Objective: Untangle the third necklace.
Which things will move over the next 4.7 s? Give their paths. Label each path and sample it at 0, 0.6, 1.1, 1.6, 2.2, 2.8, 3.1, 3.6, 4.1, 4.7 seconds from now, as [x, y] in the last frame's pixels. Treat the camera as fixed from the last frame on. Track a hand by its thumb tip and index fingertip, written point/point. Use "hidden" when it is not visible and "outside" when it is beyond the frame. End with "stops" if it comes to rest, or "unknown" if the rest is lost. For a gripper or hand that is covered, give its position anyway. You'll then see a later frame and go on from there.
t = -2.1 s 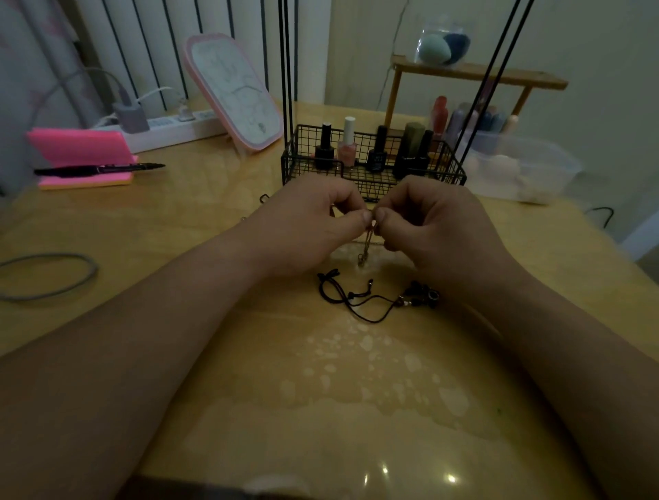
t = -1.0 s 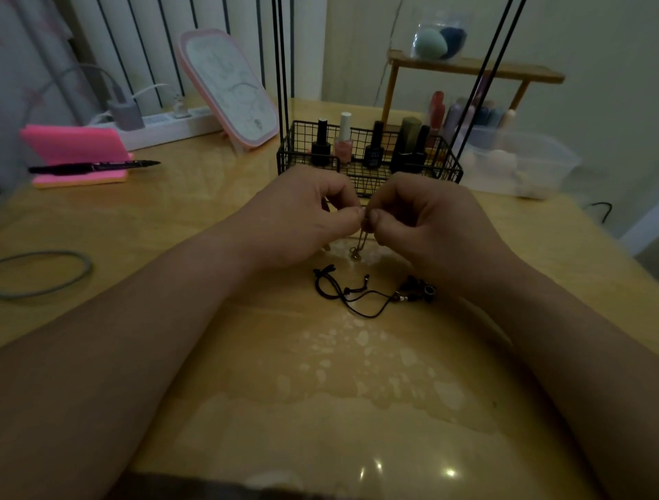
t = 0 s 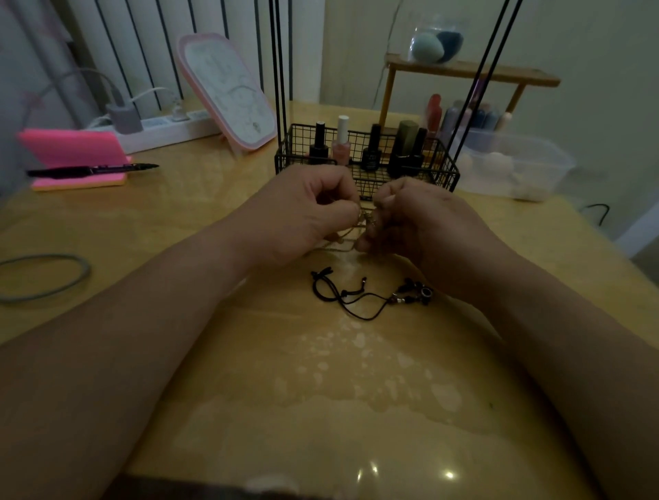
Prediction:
gold chain necklace with white starfish pendant: [360, 225] [363, 221] [360, 215] [357, 217] [358, 221] [352, 228] [344, 228] [346, 232] [356, 230] [365, 157]
left hand: [353, 212]/[351, 219] [348, 214]/[347, 223] [346, 213]/[349, 220] [356, 213]/[351, 224] [341, 205]/[342, 218] [333, 189]/[328, 191] [324, 178]/[322, 179] [330, 171]/[342, 161] [349, 181]/[343, 194] [350, 160]/[343, 213]
right hand: [382, 201]/[368, 204] [374, 229]/[366, 220] [379, 206]/[373, 214] [366, 208]/[365, 216] [404, 173]/[398, 188] [375, 217]/[367, 213] [360, 238]/[355, 228] [348, 252]/[348, 243] [388, 184]/[379, 212] [432, 140]/[420, 162]

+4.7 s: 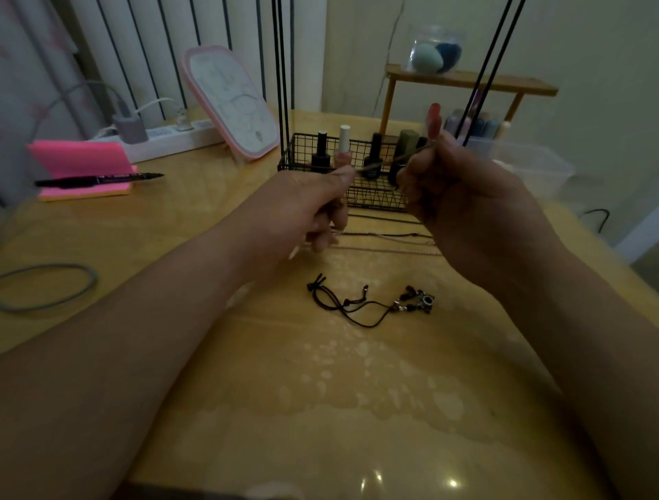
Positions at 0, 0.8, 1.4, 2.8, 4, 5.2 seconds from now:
gold chain necklace with white starfish pendant: [367, 168] [352, 186] [357, 221] [361, 238] [361, 228] [369, 241]
left hand: [352, 171]/[345, 222] [323, 176]/[320, 193] [346, 212]/[359, 205] [352, 212]/[355, 226] [351, 206]/[356, 212] [353, 221]/[374, 201]
right hand: [433, 151]/[421, 173] [411, 196]/[405, 218] [371, 232]/[355, 208] [360, 222]/[367, 219] [360, 226]/[357, 220] [373, 215]/[367, 241]

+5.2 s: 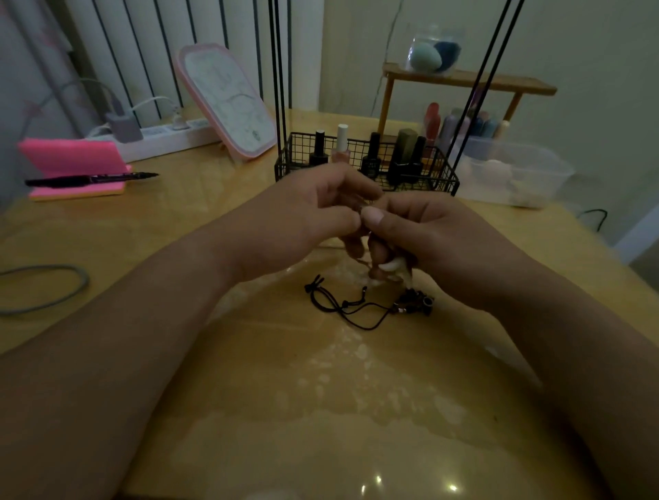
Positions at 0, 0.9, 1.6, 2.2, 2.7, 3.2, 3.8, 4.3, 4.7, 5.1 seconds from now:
gold chain necklace with white starfish pendant: [368, 242] [359, 231] [358, 236] [354, 234] [351, 238] [357, 238] stops
left hand: [352, 221]/[373, 201] [356, 211]/[353, 208] [357, 215]/[360, 224] [354, 210]/[354, 224] [355, 217]/[348, 229] [358, 210]/[353, 230] [354, 215]/[352, 226] [353, 214]/[351, 226] [346, 210]/[343, 219] [350, 212]/[351, 218]
right hand: [371, 215]/[366, 242] [372, 219]/[370, 223] [369, 221]/[373, 223] [372, 216]/[365, 225] [365, 224]/[360, 226] [371, 214]/[367, 225] [374, 210]/[367, 223] [368, 217]/[367, 223] [374, 218]/[371, 224] [388, 198]/[377, 207]

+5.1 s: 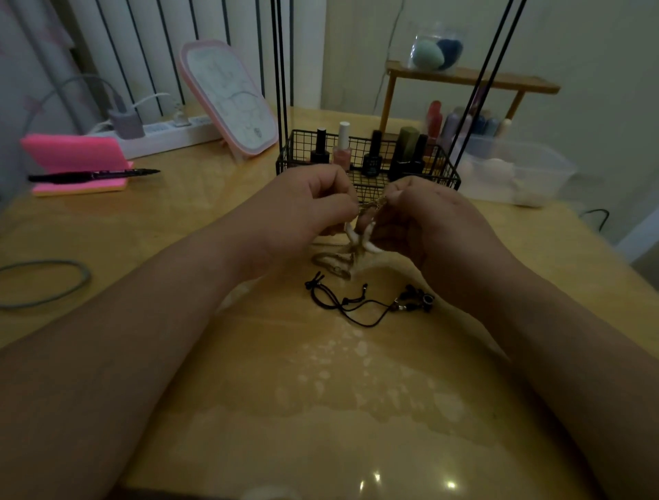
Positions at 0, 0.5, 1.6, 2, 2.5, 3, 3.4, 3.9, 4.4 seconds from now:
gold chain necklace with white starfish pendant: [358, 233] [364, 221] [368, 220] [365, 218] [370, 217] [362, 221] [366, 219] [364, 218] [360, 217]
left hand: [351, 210]/[352, 216] [352, 209]/[360, 212] [358, 222]/[359, 232] [355, 210]/[355, 225] [365, 221]/[363, 217] [359, 223]/[359, 223] [364, 217]/[365, 218] [358, 221]/[353, 222] [353, 209]/[350, 214]
right hand: [389, 195]/[378, 204] [384, 202]/[376, 215] [380, 213]/[370, 212] [372, 217]/[368, 221] [374, 218]/[380, 221] [373, 218]/[377, 229] [375, 216]/[378, 227] [373, 216]/[372, 219] [367, 218]/[368, 222]

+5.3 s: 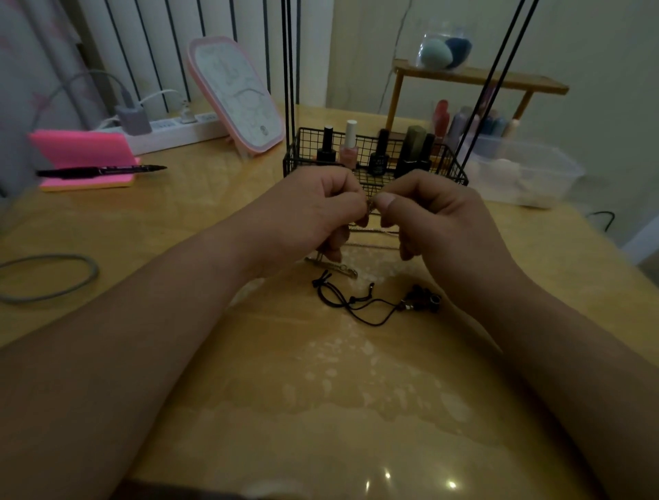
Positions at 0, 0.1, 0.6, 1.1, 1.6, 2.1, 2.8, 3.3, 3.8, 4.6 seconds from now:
gold chain necklace with white starfish pendant: [371, 207] [372, 207] [370, 216] [382, 212] [378, 217] [370, 215] [375, 221] [395, 212] [383, 233] [333, 218]
left hand: [362, 206]/[362, 218] [364, 206]/[364, 217] [360, 211]/[358, 218] [362, 213]/[362, 226] [361, 216]/[360, 229] [350, 201]/[347, 204] [361, 220]/[379, 203] [364, 228]/[378, 231] [382, 210]/[384, 200] [277, 118]/[276, 139]
right hand: [382, 199]/[376, 209] [383, 199]/[378, 210] [371, 223]/[371, 233] [395, 208]/[384, 216] [393, 187]/[392, 224] [398, 181]/[411, 209] [395, 201]/[406, 206] [420, 149]/[410, 220] [380, 175]/[355, 212] [377, 237]/[365, 241]

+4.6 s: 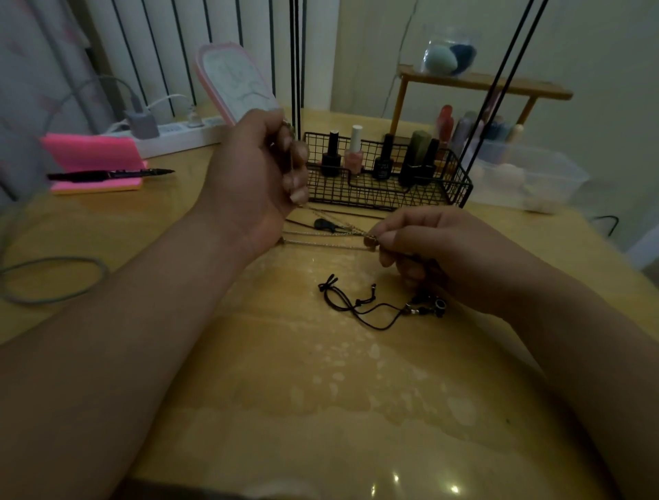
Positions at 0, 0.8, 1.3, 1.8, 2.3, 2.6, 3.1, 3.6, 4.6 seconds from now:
gold chain necklace with white starfish pendant: [340, 223] [384, 231] [373, 235] [375, 229] [376, 230] [366, 238] [372, 240] [375, 233] [370, 239]
left hand: [285, 125]/[284, 145] [369, 239]/[377, 241] [361, 226]/[358, 235] [378, 245]/[373, 237] [361, 228]/[358, 235] [360, 221]/[363, 227] [366, 231]/[372, 236] [365, 227]/[365, 235] [367, 249]/[367, 231]
right hand: [383, 242]/[371, 245] [400, 224]/[389, 215] [392, 241]/[383, 244] [389, 229]/[381, 244] [393, 228]/[390, 242] [390, 239]/[385, 246] [384, 241]/[380, 247] [389, 244]/[381, 242] [385, 243]/[380, 248]

